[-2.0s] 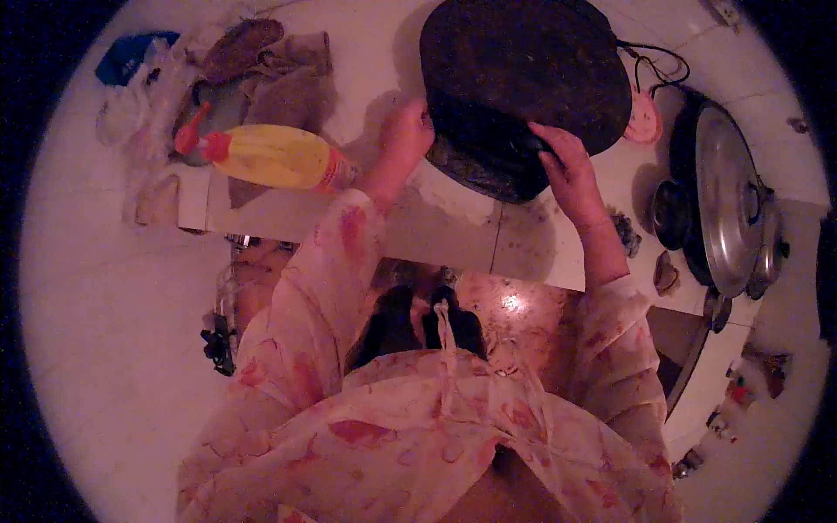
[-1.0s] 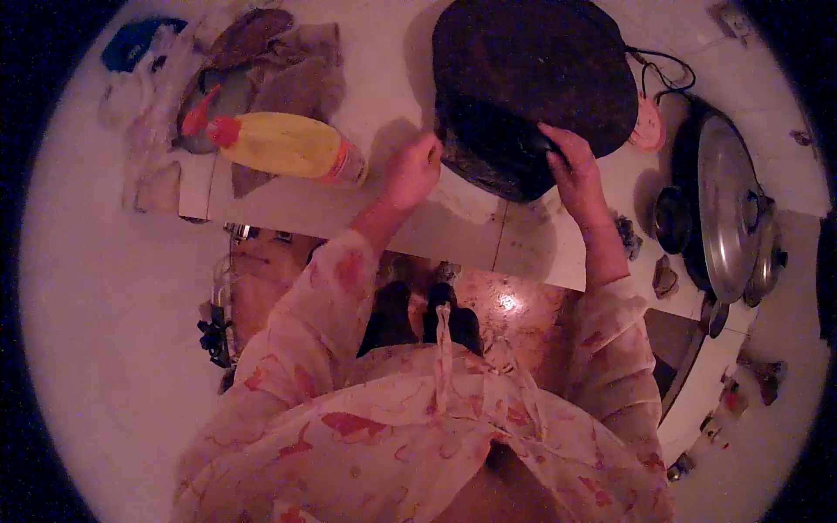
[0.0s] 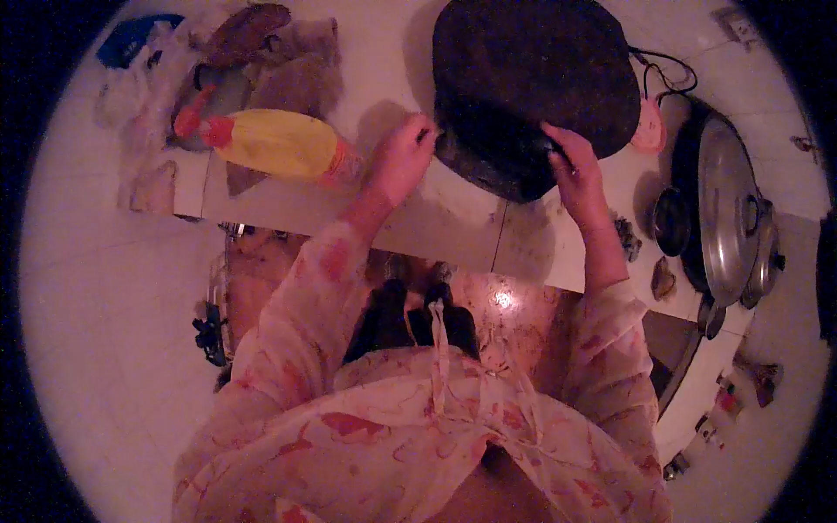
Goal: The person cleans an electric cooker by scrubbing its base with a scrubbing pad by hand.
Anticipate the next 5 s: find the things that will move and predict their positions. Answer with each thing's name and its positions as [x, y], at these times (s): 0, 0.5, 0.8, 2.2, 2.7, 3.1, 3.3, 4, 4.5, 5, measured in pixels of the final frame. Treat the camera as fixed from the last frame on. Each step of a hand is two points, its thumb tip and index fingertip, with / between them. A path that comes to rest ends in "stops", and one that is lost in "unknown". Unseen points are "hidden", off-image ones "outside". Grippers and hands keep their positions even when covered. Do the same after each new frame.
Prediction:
gray cleaning rag: [628, 238] [628, 238] [628, 238] [628, 238] [628, 238] [628, 238] [628, 238] [628, 238] [614, 237] [538, 220]
small dark scrubbing pad: [426, 135] [438, 117] [440, 124] [436, 147] [436, 159] [473, 170] [465, 175] [440, 192] [422, 205] [383, 195]
left hand: [432, 136]/[431, 134] [444, 123]/[443, 120] [447, 132]/[444, 129] [446, 143]/[444, 137] [445, 153]/[444, 147] [475, 171]/[473, 166] [482, 177]/[477, 174] [481, 177]/[479, 173] [428, 206]/[430, 199] [391, 194]/[390, 182]
right hand: [554, 156]/[549, 130] [555, 156]/[549, 128] [554, 155]/[549, 129] [557, 155]/[553, 130] [555, 153]/[550, 128] [568, 166]/[570, 142] [568, 219]/[574, 201] [563, 234]/[563, 220] [596, 237]/[620, 221] [518, 232]/[525, 212]

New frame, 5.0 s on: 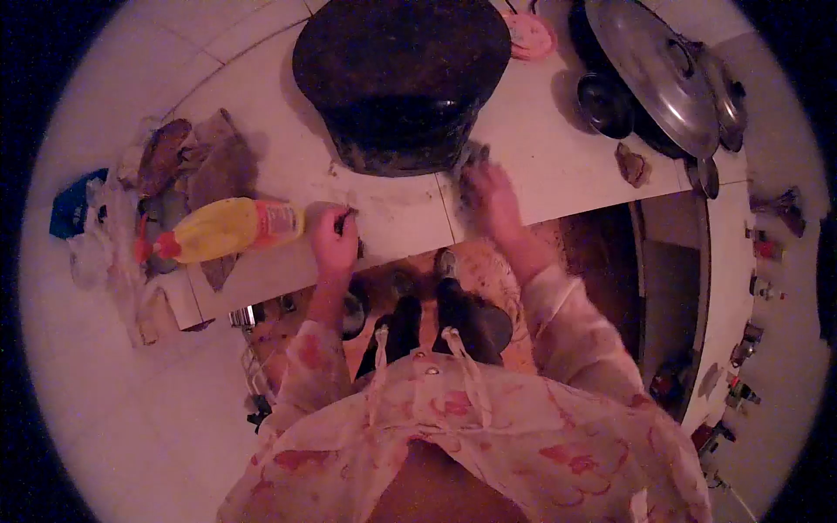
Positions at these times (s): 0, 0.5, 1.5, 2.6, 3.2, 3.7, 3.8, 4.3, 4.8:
gray cleaning rag: [469, 167] [495, 105] [446, 176] [421, 157] [387, 133] [466, 143] [496, 142] [366, 163] [446, 182]
small dark scrubbing pad: [344, 221] [347, 221] [357, 226] [360, 231] [387, 215] [382, 217] [380, 218] [369, 222] [370, 221]
left hand: [350, 217]/[345, 207] [356, 222]/[354, 212] [366, 225]/[365, 218] [368, 229]/[367, 222] [392, 213]/[390, 207] [388, 215]/[386, 208] [387, 216]/[385, 209] [376, 223]/[376, 217] [377, 219]/[377, 213]
right hand: [473, 192]/[469, 171] [488, 115]/[496, 105] [434, 188]/[432, 179] [438, 174]/[427, 160] [386, 159]/[379, 141] [480, 165]/[474, 147] [508, 168]/[504, 142] [387, 191]/[368, 167] [486, 206]/[475, 188]

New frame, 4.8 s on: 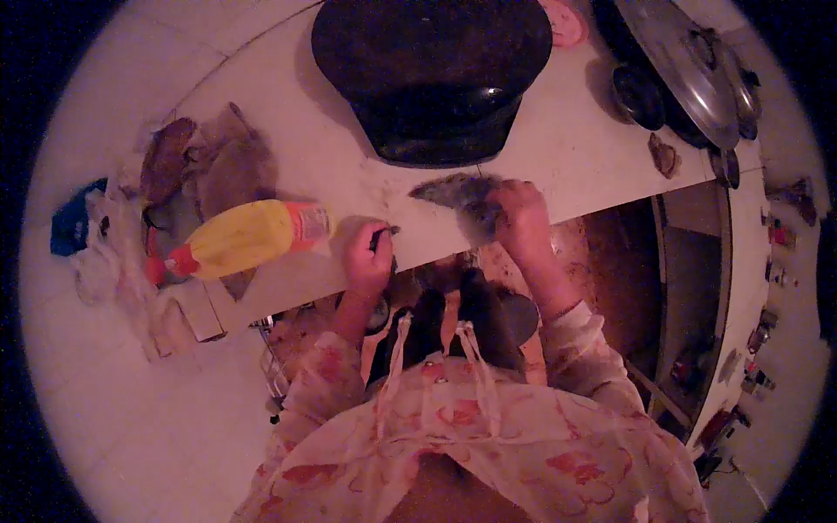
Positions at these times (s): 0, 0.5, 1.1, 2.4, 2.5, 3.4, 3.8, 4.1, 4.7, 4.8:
gray cleaning rag: [464, 196] [447, 189] [488, 193] stops
small dark scrubbing pad: [379, 237] [379, 237] [455, 203] [455, 153] [461, 152] [460, 150] [459, 152] [462, 151] [455, 155] [450, 155]
left hand: [386, 234]/[386, 227] [384, 234]/[384, 224] [446, 197]/[452, 189] [455, 158]/[457, 144] [458, 159]/[460, 144] [462, 158]/[463, 143] [462, 156]/[462, 145] [462, 156]/[464, 144] [461, 158]/[460, 151] [458, 158]/[456, 148]
right hand: [506, 213]/[494, 193] [463, 176]/[474, 140] [454, 215]/[458, 181] [504, 203]/[504, 189] stops

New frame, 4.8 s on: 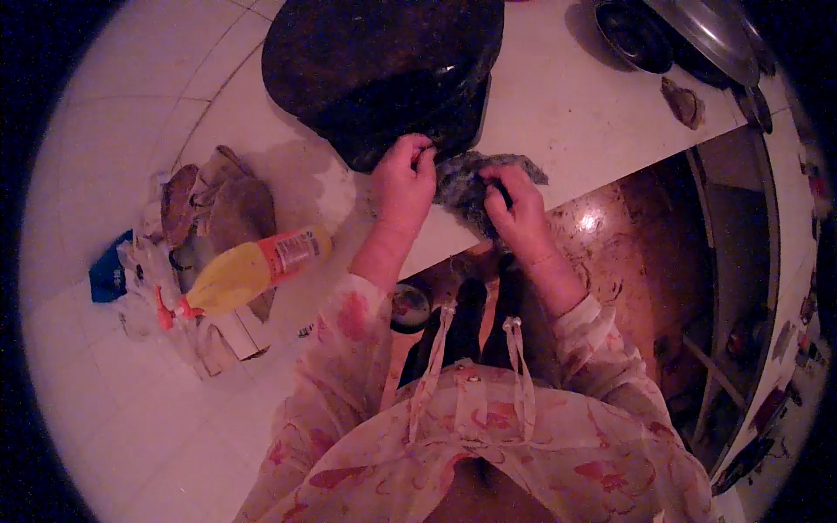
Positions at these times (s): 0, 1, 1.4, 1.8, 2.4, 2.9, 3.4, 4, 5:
small dark scrubbing pad: [424, 150] [433, 142] [427, 134] [424, 129] [424, 139] [426, 136] [424, 131] [424, 143] [442, 145]
left hand: [433, 151]/[429, 141] [434, 148]/[429, 134] [423, 150]/[427, 138] [420, 148]/[421, 135] [419, 154]/[419, 143] [429, 147]/[428, 137] [431, 147]/[421, 139] [422, 151]/[418, 143] [445, 165]/[447, 159]

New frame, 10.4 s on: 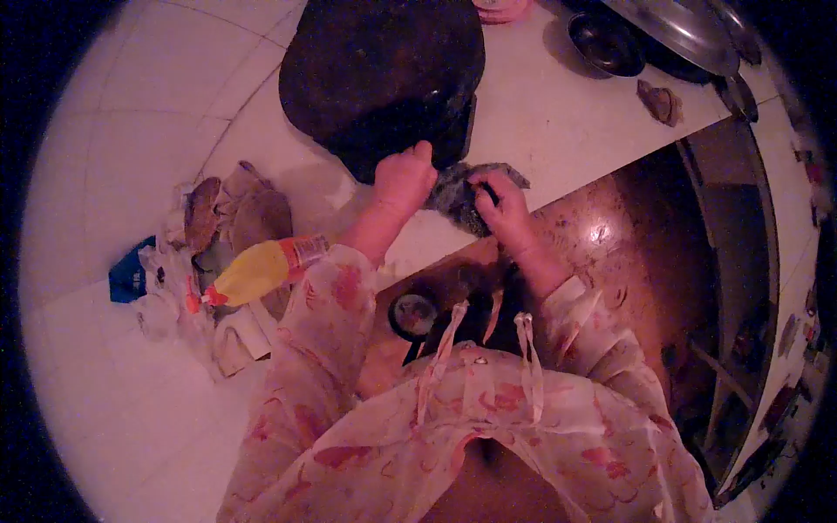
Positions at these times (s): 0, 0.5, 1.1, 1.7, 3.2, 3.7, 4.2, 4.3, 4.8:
small dark scrubbing pad: [421, 149] [424, 159] [414, 175] [426, 164] stops
left hand: [429, 169]/[422, 161] [424, 168]/[424, 152] [424, 176]/[423, 170] [427, 174]/[425, 159] [440, 155]/[423, 154] [431, 156]/[419, 150] stops

